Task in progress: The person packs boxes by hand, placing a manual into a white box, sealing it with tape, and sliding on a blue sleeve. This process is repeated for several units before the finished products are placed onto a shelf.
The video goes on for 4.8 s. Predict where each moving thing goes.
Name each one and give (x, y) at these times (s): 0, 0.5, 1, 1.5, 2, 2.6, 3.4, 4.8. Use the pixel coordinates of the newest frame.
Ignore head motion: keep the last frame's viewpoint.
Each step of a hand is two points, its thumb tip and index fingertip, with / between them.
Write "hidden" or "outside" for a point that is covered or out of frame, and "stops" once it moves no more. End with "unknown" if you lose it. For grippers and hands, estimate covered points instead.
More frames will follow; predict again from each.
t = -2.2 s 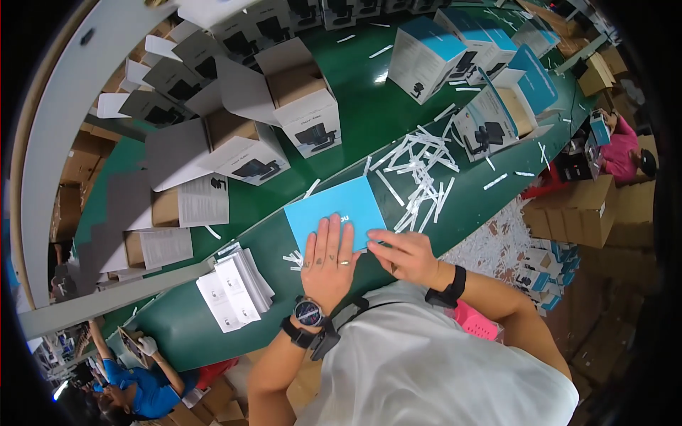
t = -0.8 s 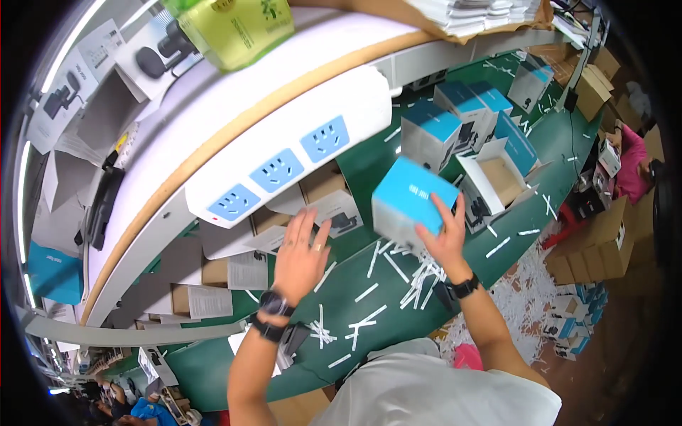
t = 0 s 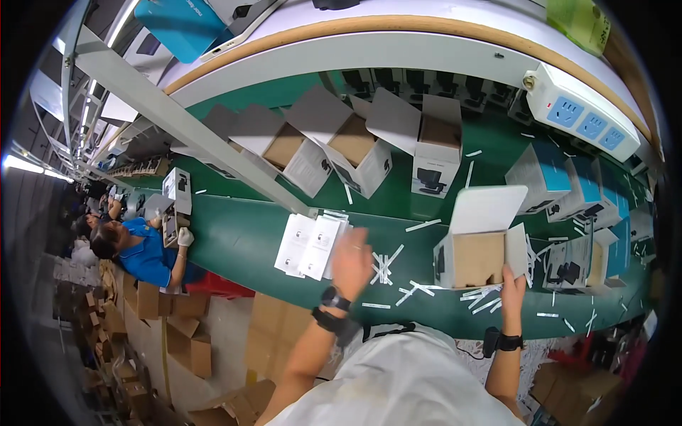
white product box with blue lid: (480, 256) (422, 252) (422, 252) (422, 252) (422, 252) (419, 254) (421, 256) (407, 259)
white folded manual: (323, 245) (319, 240) (383, 230) (355, 238) (389, 244) hidden hidden hidden
small yellow tool: hidden hidden hidden hidden (422, 308) (498, 286) (462, 260) (414, 270)
left hand: (368, 250)/(362, 233) (317, 245)/(311, 243) (383, 251)/(379, 231) (370, 258)/(358, 244) (382, 263)/(375, 243) (386, 272)/(376, 244) (423, 290)/(438, 266) (397, 291)/(400, 271)
right hand: (498, 267)/(498, 265) (468, 296)/(468, 287) (461, 312)/(457, 308) (459, 301)/(455, 296) (409, 305)/(409, 268) (477, 282)/(478, 261) (452, 254)/(461, 253) (409, 274)/(410, 266)

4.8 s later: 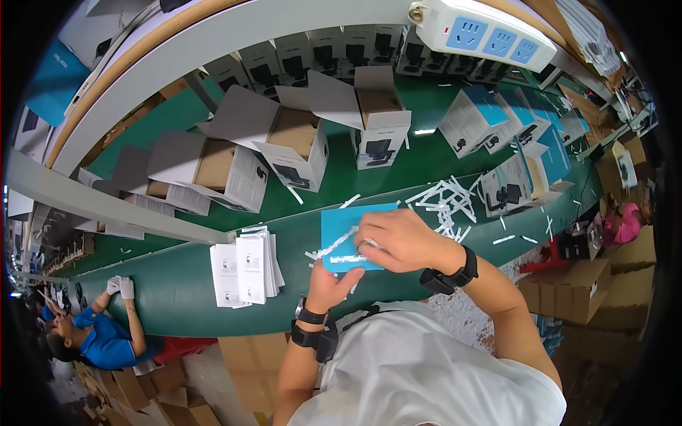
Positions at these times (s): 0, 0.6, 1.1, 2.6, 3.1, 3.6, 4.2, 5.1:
white product box with blue lid: (357, 236) (349, 241) (341, 242) (322, 253) (319, 247) (317, 250) (311, 251) (485, 134)
white product box with blue lid: (380, 126) (380, 126) (380, 126) (380, 126) (380, 126) (380, 126) (380, 126) (391, 116)
small yellow tool: (370, 245) (373, 249) hidden (353, 225) (383, 279) (372, 284) hidden hidden
left hand: (360, 270)/(355, 250) (351, 277)/(348, 259) (340, 278)/(332, 254) (332, 280)/(309, 252) (317, 279)/(312, 262) (307, 285)/(305, 262) (330, 283)/(328, 245) (381, 130)/(393, 109)
right hand: (366, 250)/(364, 243) (364, 264)/(366, 250) (371, 241)/(363, 225) (337, 236)/(337, 228) (373, 275)/(358, 262) (358, 280)/(352, 266) (349, 284)/(338, 269) (436, 157)/(474, 148)

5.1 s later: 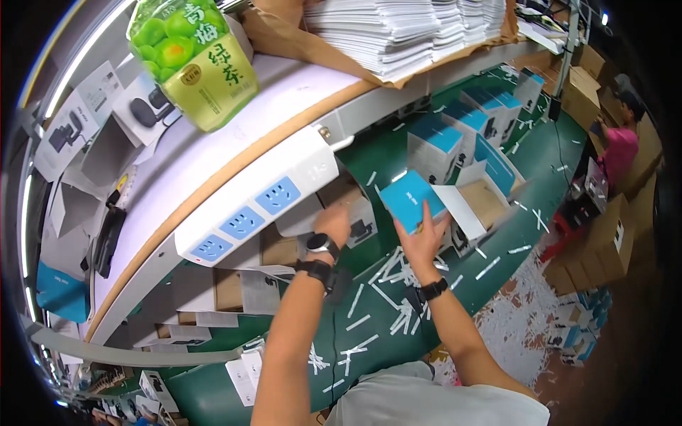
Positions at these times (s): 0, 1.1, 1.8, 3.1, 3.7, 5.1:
white product box with blue lid: (411, 202) (381, 184) stops
white product box with blue lid: (348, 208) (337, 331) (313, 346) (311, 345) (313, 347) (293, 369)
small yellow tool: hidden hidden (402, 338) (319, 337) hidden (312, 367)
left hand: (346, 222)/(349, 200) (269, 366)/(263, 369) (296, 364)/(276, 354) (344, 367)/(339, 351) (342, 370)/(339, 359) (319, 386)/(309, 371)
right hand: (400, 224)/(428, 201) (372, 336)/(374, 315) (385, 344)/(379, 331) (310, 341)/(314, 336) (293, 346)/(298, 338) (310, 381)/(309, 371)

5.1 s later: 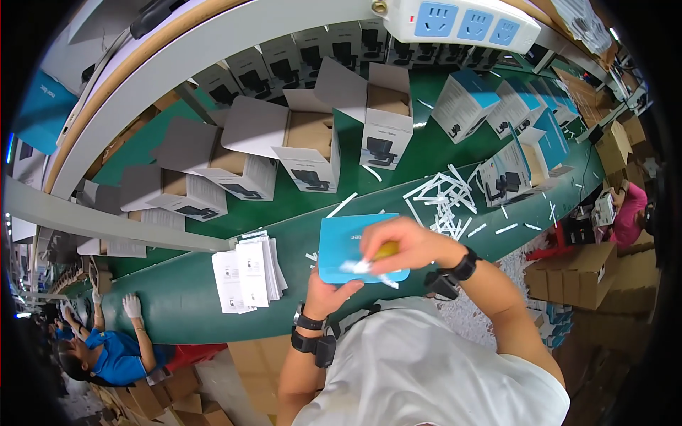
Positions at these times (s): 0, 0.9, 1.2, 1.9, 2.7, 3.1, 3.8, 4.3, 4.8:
white product box with blue lid: (362, 248) (353, 243) (351, 247) (432, 216) (453, 106) stops
white product box with blue lid: (387, 122) (387, 122) (387, 122) (387, 122) (420, 225) (408, 232) (372, 249) (380, 243) (376, 244)
small yellow tool: (385, 250) hidden hidden hidden hidden hidden (437, 265) (424, 235) (409, 237)
left hand: (362, 283)/(354, 263) (344, 282)/(341, 251) (336, 285)/(338, 256) (386, 245)/(396, 194) (349, 253)/(356, 228) (259, 274)/(246, 272) (331, 274)/(309, 251) (373, 284)/(381, 254) (375, 282)/(380, 254)
right hand: (380, 267)/(376, 255) (389, 277)/(383, 263) (384, 278)/(376, 264) (426, 260)/(436, 219) (476, 172)/(466, 164) (430, 244)/(431, 229) (403, 280)/(411, 233) (414, 234)/(417, 228) (394, 236)/(400, 233)

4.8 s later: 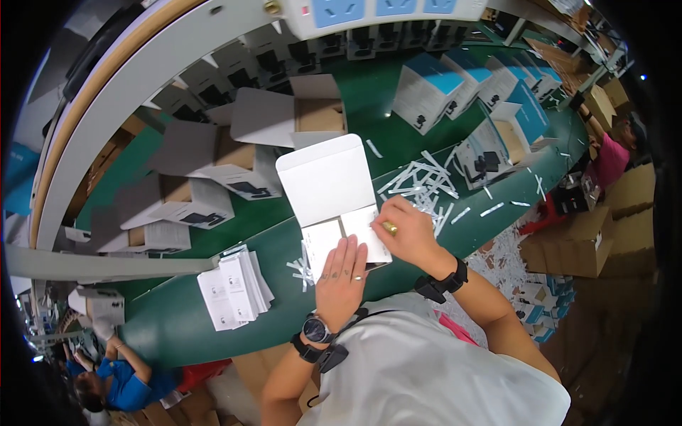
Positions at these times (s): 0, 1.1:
white product box with blue lid: (345, 241) (348, 255)
small yellow tool: (389, 227) (362, 251)
left hand: (363, 272)/(363, 245) (355, 293)/(349, 271)
right hand: (374, 227)/(380, 223) (351, 254)/(345, 247)

